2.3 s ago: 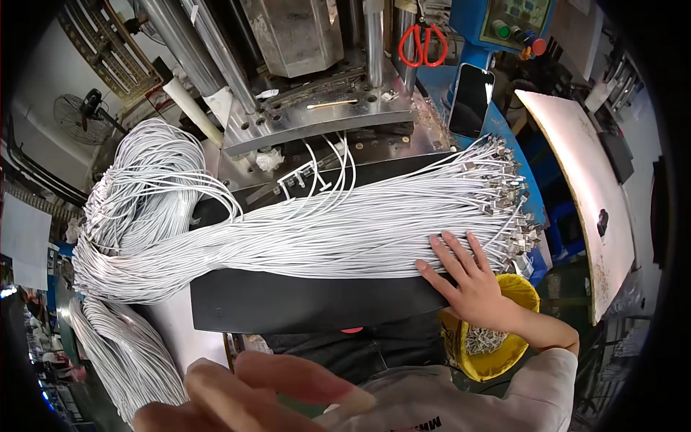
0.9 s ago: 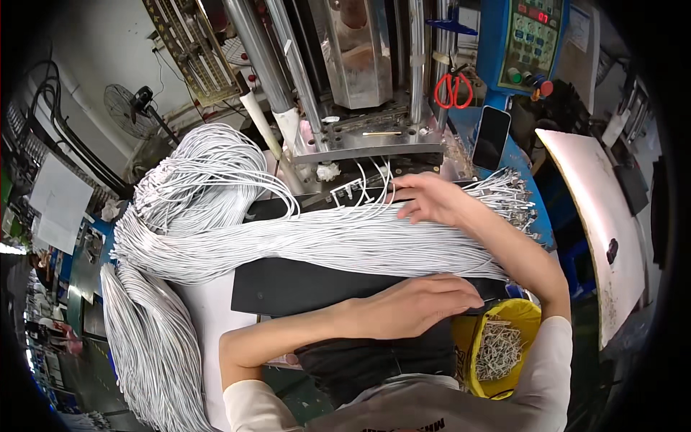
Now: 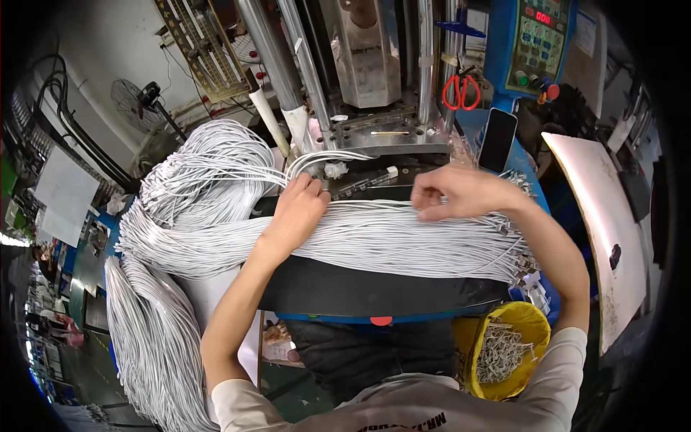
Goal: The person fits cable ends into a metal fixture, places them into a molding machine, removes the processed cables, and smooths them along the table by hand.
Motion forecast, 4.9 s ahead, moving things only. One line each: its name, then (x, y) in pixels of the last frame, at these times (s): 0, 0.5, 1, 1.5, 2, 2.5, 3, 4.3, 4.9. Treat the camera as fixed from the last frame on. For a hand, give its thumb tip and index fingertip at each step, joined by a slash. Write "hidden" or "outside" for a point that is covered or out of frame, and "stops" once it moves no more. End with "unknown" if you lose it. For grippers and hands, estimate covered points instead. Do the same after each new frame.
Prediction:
metal fixture bar: (365, 184) (365, 184) (365, 184) (365, 184) (365, 184) (389, 194) (406, 233) (387, 248) (387, 246)
small bunch of white cables: hidden (337, 203) (341, 221) (358, 215) (322, 318) (312, 307) (322, 306) (334, 318) (335, 317)
left hand: (318, 207)/(319, 200) (333, 210)/(331, 197) (335, 227)/(331, 208) (344, 227)/(339, 212) (403, 269)/(402, 263) (388, 271)/(376, 261) (390, 274)/(386, 265) (374, 263)/(368, 258) (371, 261)/(364, 258)
right hand: (422, 218)/(419, 204) (361, 211)/(355, 198) (392, 222)/(388, 211) (479, 195)/(476, 184) (433, 207)/(413, 185) (412, 198)/(410, 178) (408, 237)/(410, 245) (388, 255)/(382, 252) (383, 276)/(381, 248)

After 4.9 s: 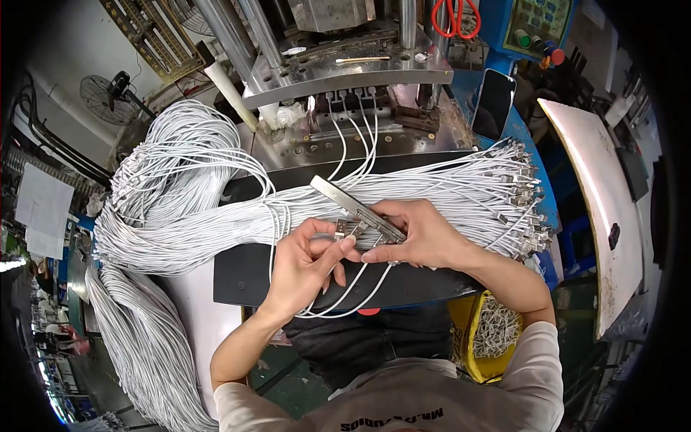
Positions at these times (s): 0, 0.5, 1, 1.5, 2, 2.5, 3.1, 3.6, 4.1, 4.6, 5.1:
metal fixture bar: (367, 216) (376, 222) (438, 207) (433, 168) (433, 168) (431, 166) (429, 163) (365, 107) (371, 114) (363, 114) (354, 115)
metal fixture bar: (351, 99) (351, 99) (351, 99) (351, 99) (349, 104) (350, 133) stops
small bunch of white cables: (358, 171) (358, 171) (358, 171) (351, 160) (338, 148) (175, 171) (194, 161) hidden hidden hidden hidden
small bunch of white cables: (311, 313) (314, 313) (360, 293) (356, 254) (356, 254) (356, 254) (334, 235) (347, 198) (355, 190) (356, 187) (356, 195)
left hand: (348, 239)/(338, 236) (349, 239)/(358, 250) (319, 204)/(320, 199) (356, 145)/(365, 154) (349, 134)/(353, 144) (171, 150)/(182, 169) (441, 204)/(421, 194) (383, 141)/(373, 144) (380, 128)/(358, 121) (384, 139)/(348, 103) (308, 337)/(317, 342)
right hand: (365, 259)/(362, 221) (366, 249)/(380, 238) (430, 224)/(445, 216) (407, 115)/(409, 109) (387, 66)/(389, 59) (363, 137)/(365, 121) (444, 165)/(456, 163) (384, 83)/(391, 62) (389, 104)/(383, 91) (374, 123)/(361, 87) (455, 301)/(433, 272)

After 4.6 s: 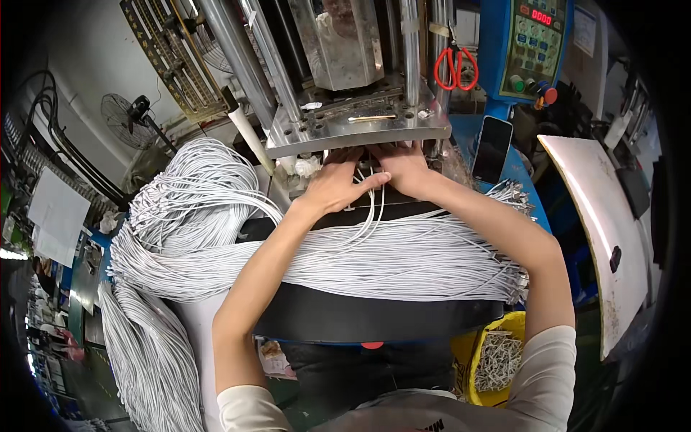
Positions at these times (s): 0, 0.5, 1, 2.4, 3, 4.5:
small bunch of white cables: (365, 229) (355, 202) stops
left hand: (391, 187)/(359, 153) (316, 365)/(324, 370) (295, 344)/(312, 367) (301, 231)/(302, 227) (299, 228)/(298, 220) (271, 211)/(272, 212)
right hand: (383, 170)/(371, 136) (454, 332)/(434, 306) (459, 340)/(434, 302) (384, 189)/(386, 182) (471, 258)/(463, 254) (420, 223)/(419, 215)

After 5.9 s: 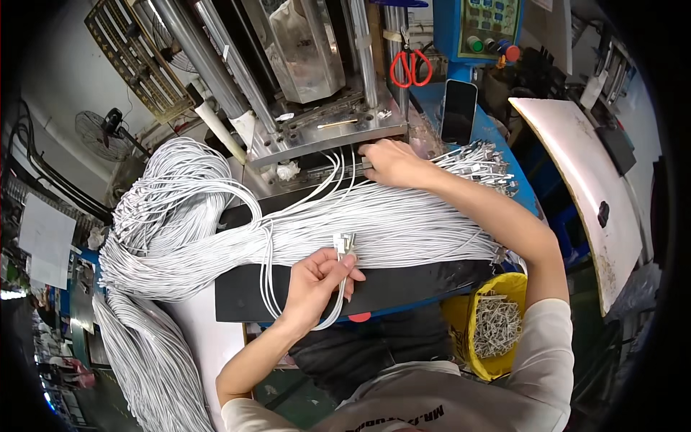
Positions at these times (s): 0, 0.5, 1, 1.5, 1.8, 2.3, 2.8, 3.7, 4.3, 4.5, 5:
metal fixture bar: hidden hidden hidden (328, 145) (328, 145) (328, 145) (328, 145) (323, 149) (330, 180) (323, 182) (323, 182)
metal fixture bar: (337, 170) (400, 191) (347, 222) (351, 241) (355, 240) (363, 250) (387, 181) (397, 203) (397, 203) (390, 196) (352, 155)
small bunch of white cables: (313, 194) (313, 194) (313, 194) (313, 194) (313, 194) (313, 194) (338, 197) (318, 197) (195, 213) (208, 207) hidden
small bunch of white cables: (283, 315) (286, 321) (278, 323) (311, 334) (314, 333) (317, 332) (345, 292) (345, 297) (345, 297) (349, 296) (350, 263)
left hand: (349, 260)/(353, 264) (343, 255)/(346, 261) (351, 267)/(349, 276) (354, 274)/(356, 274) (347, 267)/(349, 271) (340, 260)/(355, 271) (333, 177)/(333, 181) (316, 174)/(321, 185) (186, 205)/(195, 224) (265, 194)/(272, 217) (376, 222)/(365, 220)
right hand: (374, 168)/(366, 157) (411, 204)/(407, 188) (346, 231)/(355, 243) (352, 246)/(352, 254) (357, 271)/(358, 251) (360, 272)/(374, 260) (396, 186)/(403, 176) (353, 116)/(352, 110) (364, 182)/(366, 165) (405, 198)/(413, 188) (369, 145)/(376, 144)

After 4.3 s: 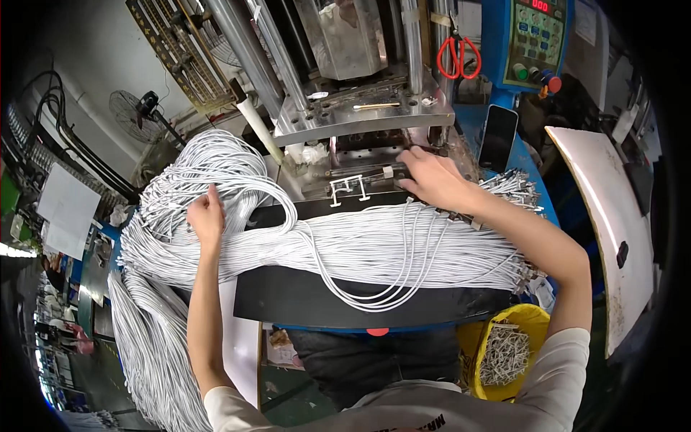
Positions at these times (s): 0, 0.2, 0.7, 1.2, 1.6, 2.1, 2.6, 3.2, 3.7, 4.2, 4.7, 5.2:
metal fixture bar: (445, 208) (433, 197) (395, 150) (379, 144) (377, 147) (373, 150) hidden hidden hidden hidden hidden hidden
small bunch of white cables: (221, 192) (234, 185) hidden hidden hidden hidden hidden hidden hidden hidden hidden hidden
small bunch of white cables: (367, 303) (372, 303) (378, 264) (369, 226) (378, 221) (389, 186) stops
small bunch of white cables: hidden hidden hidden hidden hidden hidden hidden hidden hidden (326, 210) (336, 206) (301, 194)
left hand: (213, 183)/(221, 204) (297, 178)/(301, 205) (414, 224)/(402, 221) (394, 168)/(378, 165) (400, 177)/(366, 137) (332, 349)/(333, 353) (304, 329)/(318, 351) (404, 370)/(420, 362) (302, 222)/(313, 214) (305, 218)/(305, 210) (321, 214)/(322, 209) (237, 211)/(238, 200)
right hand: (404, 182)/(408, 164) (446, 204)/(456, 194) (413, 144)/(420, 144) (399, 129)/(394, 116) (393, 159)/(379, 133) (459, 316)/(437, 292) (466, 307)/(436, 286) (410, 219)/(410, 178) (350, 185)/(350, 177) (395, 220)/(391, 200) (390, 218)/(380, 203) (419, 221)/(415, 212)

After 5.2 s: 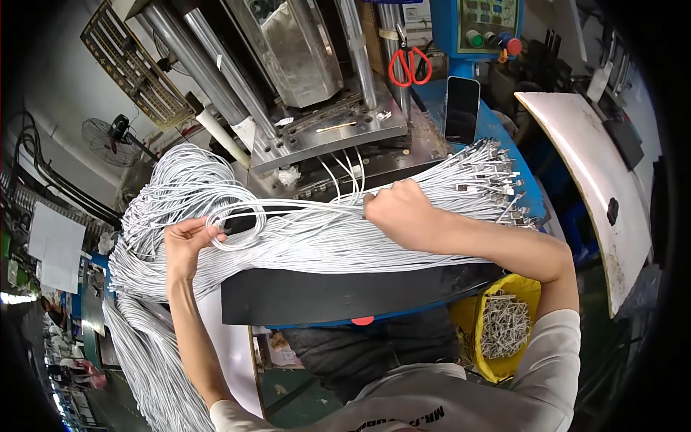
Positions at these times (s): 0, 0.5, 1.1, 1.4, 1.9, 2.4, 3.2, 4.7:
metal fixture bar: (324, 188) (324, 188) (324, 188) (324, 188) (324, 188) (324, 191) (361, 223) (367, 250)
small bunch of white cables: (275, 204) (338, 216) (265, 199) (296, 260) (312, 317) (281, 320) (288, 325) (321, 337)
left hand: (220, 228)/(219, 218) (306, 224)/(309, 202) (257, 208)/(253, 188) (343, 273)/(347, 252) (421, 311)/(422, 318) (344, 270)/(347, 275) (356, 281)/(358, 284) (342, 271)/(360, 287)
right hand: (391, 214)/(386, 206) (430, 206)/(431, 185) (415, 219)/(411, 202) (408, 205)/(409, 199) (422, 205)/(416, 195) (366, 179)/(357, 162) (357, 225)/(373, 238) (358, 282)/(369, 265)

